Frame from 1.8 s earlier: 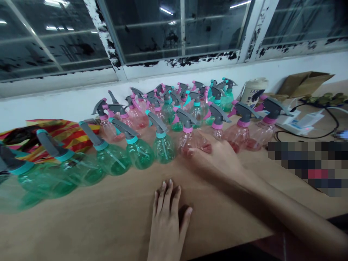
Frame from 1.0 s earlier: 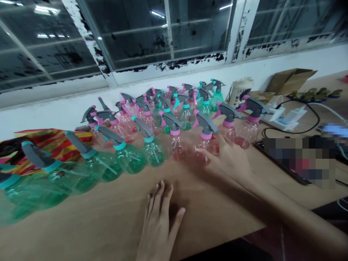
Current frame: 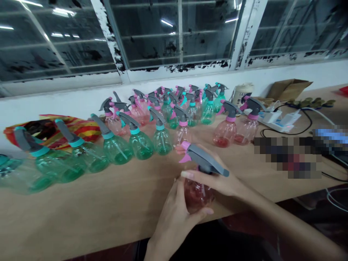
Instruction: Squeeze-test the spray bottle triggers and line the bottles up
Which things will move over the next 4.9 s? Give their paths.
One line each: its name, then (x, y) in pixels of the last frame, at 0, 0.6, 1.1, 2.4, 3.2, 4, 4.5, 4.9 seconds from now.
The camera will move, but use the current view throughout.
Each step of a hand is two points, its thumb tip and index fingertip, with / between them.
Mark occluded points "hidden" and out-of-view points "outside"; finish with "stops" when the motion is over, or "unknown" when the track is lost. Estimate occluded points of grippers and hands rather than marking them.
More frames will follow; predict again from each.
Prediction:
pink spray bottle with grey trigger head: (200, 181) (200, 175) (198, 173) (199, 172) stops
left hand: (204, 206)/(184, 170) (177, 191)/(175, 173) stops
right hand: (184, 174)/(180, 154) (192, 163)/(194, 165) (188, 162)/(190, 165) (191, 164)/(189, 165) (186, 160)/(192, 168) (188, 164)/(183, 151) (188, 161)/(183, 155) (185, 160)/(191, 168)

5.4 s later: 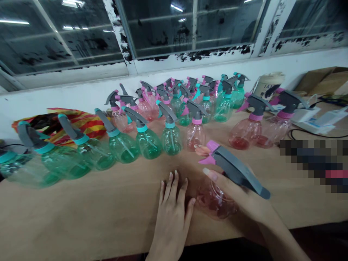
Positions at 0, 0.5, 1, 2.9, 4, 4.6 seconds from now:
right hand: (205, 171)/(199, 151) (206, 171)/(200, 152) (205, 169)/(202, 164) (202, 166)/(199, 168) (205, 171)/(203, 143) (202, 185)/(210, 142)

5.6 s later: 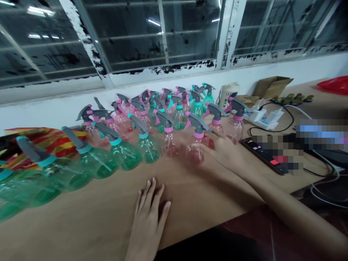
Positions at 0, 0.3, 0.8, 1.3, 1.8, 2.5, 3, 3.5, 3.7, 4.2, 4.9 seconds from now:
pink spray bottle with grey trigger head: (197, 141) (192, 132) stops
darker pink spray bottle with grey trigger head: (216, 126) (216, 126) (216, 126) (215, 127) (217, 133) (174, 193) (177, 189) (175, 189) (176, 189) (178, 188) (178, 186)
left hand: (163, 203)/(162, 185) (160, 205)/(163, 183) (164, 202)/(164, 180) (164, 201)/(165, 180) (165, 202)/(164, 182) (177, 214)/(155, 185) (185, 217)/(163, 181) (159, 212)/(155, 189) stops
right hand: (197, 143)/(199, 135) (191, 133)/(197, 128) (206, 137)/(207, 134) (209, 133)/(222, 123) (211, 136)/(223, 129) (155, 220)/(180, 193) (149, 190)/(152, 168) (161, 181)/(160, 174) (162, 182)/(162, 174) (162, 179)/(162, 174) (160, 183)/(160, 174)

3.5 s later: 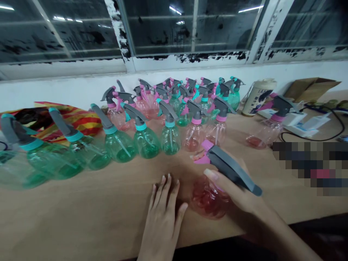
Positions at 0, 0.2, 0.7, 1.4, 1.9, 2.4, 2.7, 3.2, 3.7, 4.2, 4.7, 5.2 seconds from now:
right hand: (202, 172)/(198, 164) (200, 173)/(199, 165) (199, 170)/(198, 165) (198, 174)/(196, 165) (200, 176)/(196, 162) (198, 170)/(200, 172) (199, 171)/(196, 160) (199, 170)/(197, 167) (193, 168)/(198, 174) (198, 171)/(192, 157) (197, 170)/(191, 161) (194, 165)/(199, 173)

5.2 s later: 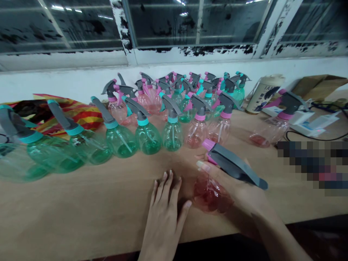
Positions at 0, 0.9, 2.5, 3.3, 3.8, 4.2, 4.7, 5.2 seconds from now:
darker pink spray bottle with grey trigger head: (218, 178) (216, 177) hidden (251, 139) (240, 124) (232, 123) stops
pale pink spray bottle with grey trigger head: (278, 122) (278, 122) (278, 122) (278, 122) (278, 122) (278, 122) (275, 122) (276, 156)
left hand: (185, 200)/(179, 178) (186, 201)/(181, 178) (186, 201)/(182, 179) (213, 191)/(216, 172) (221, 183)/(227, 168) unknown
right hand: (198, 162)/(202, 170) (197, 167)/(192, 158) unknown

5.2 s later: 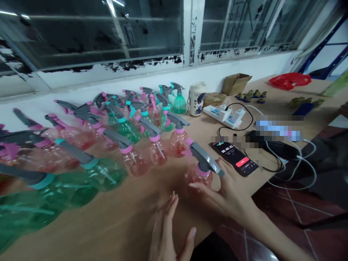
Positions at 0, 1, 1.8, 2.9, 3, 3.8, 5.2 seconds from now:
pale pink spray bottle with grey trigger head: (201, 175) (107, 257) outside outside outside outside outside
left hand: (180, 224)/(176, 197) outside/(86, 254) outside/(91, 245) outside/(93, 244) stops
right hand: (194, 185)/(203, 170) outside outside/(54, 256) outside outside outside outside

